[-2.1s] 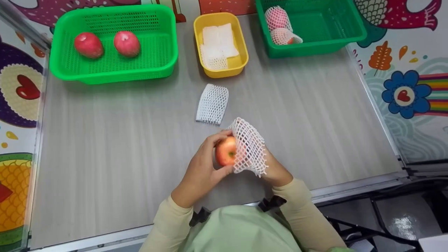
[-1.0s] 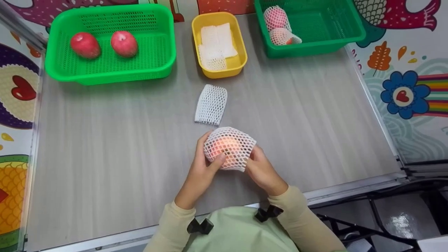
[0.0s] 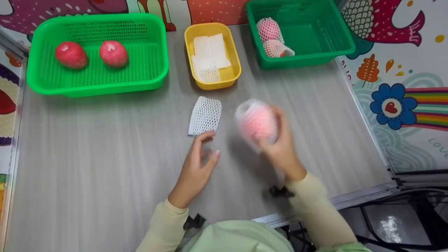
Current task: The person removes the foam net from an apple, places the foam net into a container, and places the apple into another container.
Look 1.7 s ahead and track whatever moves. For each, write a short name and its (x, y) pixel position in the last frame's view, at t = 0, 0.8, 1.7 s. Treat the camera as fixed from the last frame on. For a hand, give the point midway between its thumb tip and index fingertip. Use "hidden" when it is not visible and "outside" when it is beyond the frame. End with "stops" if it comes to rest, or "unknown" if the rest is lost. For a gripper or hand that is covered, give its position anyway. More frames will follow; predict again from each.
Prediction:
orange-red apple: (259, 125) (298, 41) (302, 42)
white foam net: (256, 123) (296, 40) (302, 41)
white foam net: (205, 116) (204, 111) (205, 105)
left hand: (215, 147) (200, 142) (207, 137)
right hand: (261, 121) (297, 38) (223, 152)

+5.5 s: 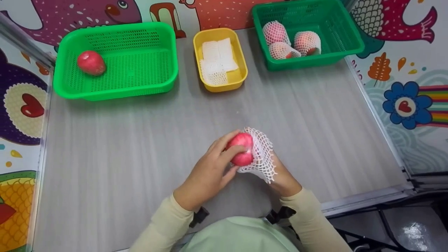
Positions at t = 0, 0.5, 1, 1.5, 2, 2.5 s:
pinkish-red apple: (241, 149) (238, 154) (241, 156) (249, 161) (240, 160) (237, 146)
white foam net: hidden hidden (253, 160) (247, 161) (242, 160) (238, 145)
left hand: (242, 162) (246, 171) (238, 171) (227, 168) (232, 159) (232, 147)

